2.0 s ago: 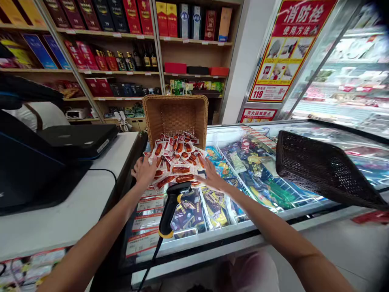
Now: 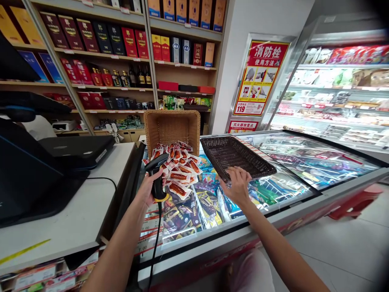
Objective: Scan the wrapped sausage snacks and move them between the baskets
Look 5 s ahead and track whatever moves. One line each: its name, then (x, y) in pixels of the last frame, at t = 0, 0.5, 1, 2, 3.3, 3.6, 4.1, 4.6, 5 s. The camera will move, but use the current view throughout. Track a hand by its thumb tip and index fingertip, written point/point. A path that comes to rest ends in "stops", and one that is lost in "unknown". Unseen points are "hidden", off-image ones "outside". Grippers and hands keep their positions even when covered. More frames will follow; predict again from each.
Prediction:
black and yellow barcode scanner: hidden hidden (167, 177) (175, 177) (164, 173) (164, 174) (165, 173) stops
wrapped sausage snack: (178, 190) (181, 189) (206, 165) (204, 165) hidden (237, 171) stops
wrapped sausage snack: hidden hidden hidden hidden hidden (181, 173) (185, 171) (194, 162) (198, 160)
right hand: (219, 177)/(221, 174) (183, 193)/(185, 187) (206, 167)/(209, 168) (204, 169)/(209, 169) (223, 159)/(222, 156) (183, 177)/(189, 172) (189, 175)/(191, 174) (194, 166)/(200, 169) (202, 163)/(205, 166)

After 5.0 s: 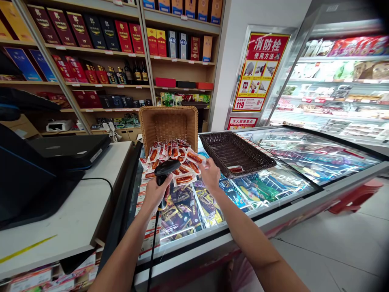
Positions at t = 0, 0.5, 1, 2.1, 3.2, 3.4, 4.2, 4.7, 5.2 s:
black and yellow barcode scanner: (165, 174) (145, 169) (156, 171) (168, 174) (154, 170) (162, 172) (166, 172) (137, 169) (137, 171)
wrapped sausage snack: (196, 158) (215, 163) (235, 168) (235, 168) hidden hidden hidden hidden hidden
wrapped sausage snack: (184, 179) (184, 179) (183, 180) (205, 157) (235, 164) stops
wrapped sausage snack: hidden hidden hidden hidden (194, 159) (193, 159) (196, 156) (222, 158) (222, 158)
left hand: (174, 174)/(167, 187) (156, 166)/(151, 175) (166, 170)/(161, 181) (176, 175)/(169, 187) (164, 170)/(159, 180) (172, 173)/(165, 184) (174, 174)/(168, 186) (149, 164)/(145, 174) (148, 165)/(145, 176)
right hand: (200, 161)/(204, 164) (200, 165)/(204, 161) (187, 183)/(191, 179) (208, 159)/(210, 155) (203, 161)/(204, 168) (202, 161)/(203, 167) (207, 158)/(208, 166) (181, 173)/(182, 170) (165, 185)/(165, 176)

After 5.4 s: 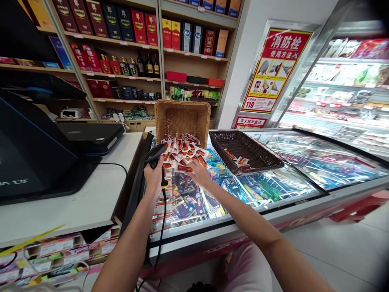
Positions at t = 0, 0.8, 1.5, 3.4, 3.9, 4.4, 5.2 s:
black and yellow barcode scanner: (155, 159) (181, 165) (153, 156) (126, 161) (135, 160) (152, 161) (182, 164)
wrapped sausage snack: (185, 168) (205, 155) hidden hidden hidden hidden hidden
wrapped sausage snack: hidden hidden (164, 166) (164, 166) (163, 170) (202, 158) (204, 152)
left hand: (164, 155)/(160, 164) (188, 168)/(181, 177) (163, 153)/(158, 161) (135, 155)/(134, 162) (142, 158)/(141, 162) unknown
right hand: (187, 171)/(186, 167) (206, 160)/(205, 155) (203, 164)/(203, 161) (202, 159)/(200, 156) (168, 171)/(165, 167) (202, 162)/(202, 160) (206, 158)/(205, 156)

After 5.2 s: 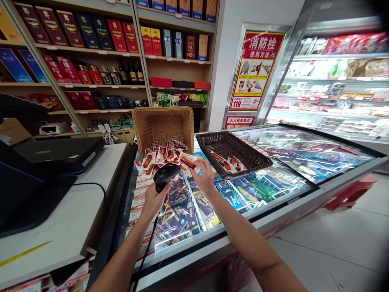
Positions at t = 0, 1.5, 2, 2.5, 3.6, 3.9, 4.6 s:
black and yellow barcode scanner: (165, 178) (116, 178) (153, 177) (169, 179) (143, 176) (137, 175) (163, 178)
wrapped sausage snack: hidden (147, 159) (188, 165) (197, 165) hidden hidden hidden
wrapped sausage snack: hidden hidden hidden hidden hidden (176, 153) (190, 162)
left hand: (173, 182)/(166, 194) (127, 174)/(133, 178) (160, 177)/(156, 186) (176, 184)/(168, 195) unknown
right hand: (191, 167)/(191, 164) (142, 170)/(142, 164) (188, 168)/(187, 165) (196, 168)/(197, 165) (168, 155)/(168, 157) (181, 154)/(179, 157) (199, 163)/(197, 167)

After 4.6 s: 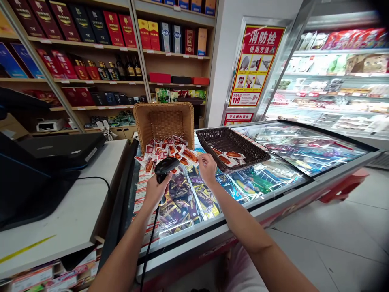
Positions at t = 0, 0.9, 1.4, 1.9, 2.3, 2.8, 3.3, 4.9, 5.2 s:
black and yellow barcode scanner: (165, 170) (130, 168) (142, 167) (159, 169) (165, 170) (166, 170) (169, 172) (157, 169) (167, 172)
wrapped sausage snack: (190, 157) (236, 154) stops
wrapped sausage snack: hidden hidden (169, 165) (195, 156) (195, 154) (195, 155) (196, 154) hidden hidden
left hand: (174, 173)/(166, 183) (138, 165)/(138, 173) (150, 165)/(149, 174) (169, 171)/(162, 178) (174, 173)/(166, 184) (175, 174)/(168, 185) (177, 175)/(170, 186) (166, 170)/(162, 179) (176, 174)/(169, 183)
right hand: (199, 157)/(197, 161) (157, 173)/(159, 160) (177, 166)/(172, 163) (204, 155)/(198, 160) (204, 154)/(199, 159) (204, 155)/(199, 158) (204, 153)/(200, 159) (197, 155)/(193, 157) (204, 155)/(200, 155)

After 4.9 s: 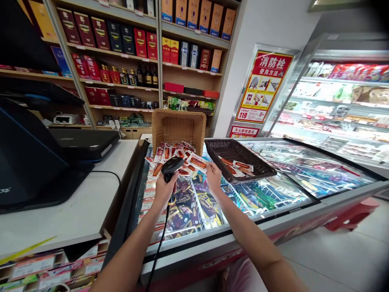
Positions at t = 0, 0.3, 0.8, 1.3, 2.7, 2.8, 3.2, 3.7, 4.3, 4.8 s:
black and yellow barcode scanner: (171, 170) (179, 173) (180, 173) (174, 169) (158, 171) (170, 172) (179, 173) (176, 170) (163, 168) (154, 166)
wrapped sausage snack: (198, 163) (204, 162) (204, 162) (228, 154) hidden hidden hidden hidden hidden hidden
wrapped sausage snack: hidden hidden hidden hidden (190, 163) (200, 162) (199, 162) (222, 155) hidden hidden
wrapped sausage snack: hidden hidden hidden hidden hidden hidden hidden hidden (184, 173) (194, 168)
left hand: (180, 172)/(174, 180) (188, 177)/(180, 185) (188, 177)/(181, 187) (184, 172)/(176, 180) (168, 166)/(161, 175) (180, 171)/(173, 179) (188, 176)/(179, 185) (185, 173)/(177, 182) unknown
right hand: (208, 161)/(203, 163) (215, 162)/(210, 162) (215, 162)/(210, 162) (236, 159)/(232, 156) (198, 161)/(196, 163) (210, 162)/(207, 164) (210, 162)/(207, 164) (229, 157)/(227, 157) (188, 174)/(188, 172) (196, 172)/(198, 169)

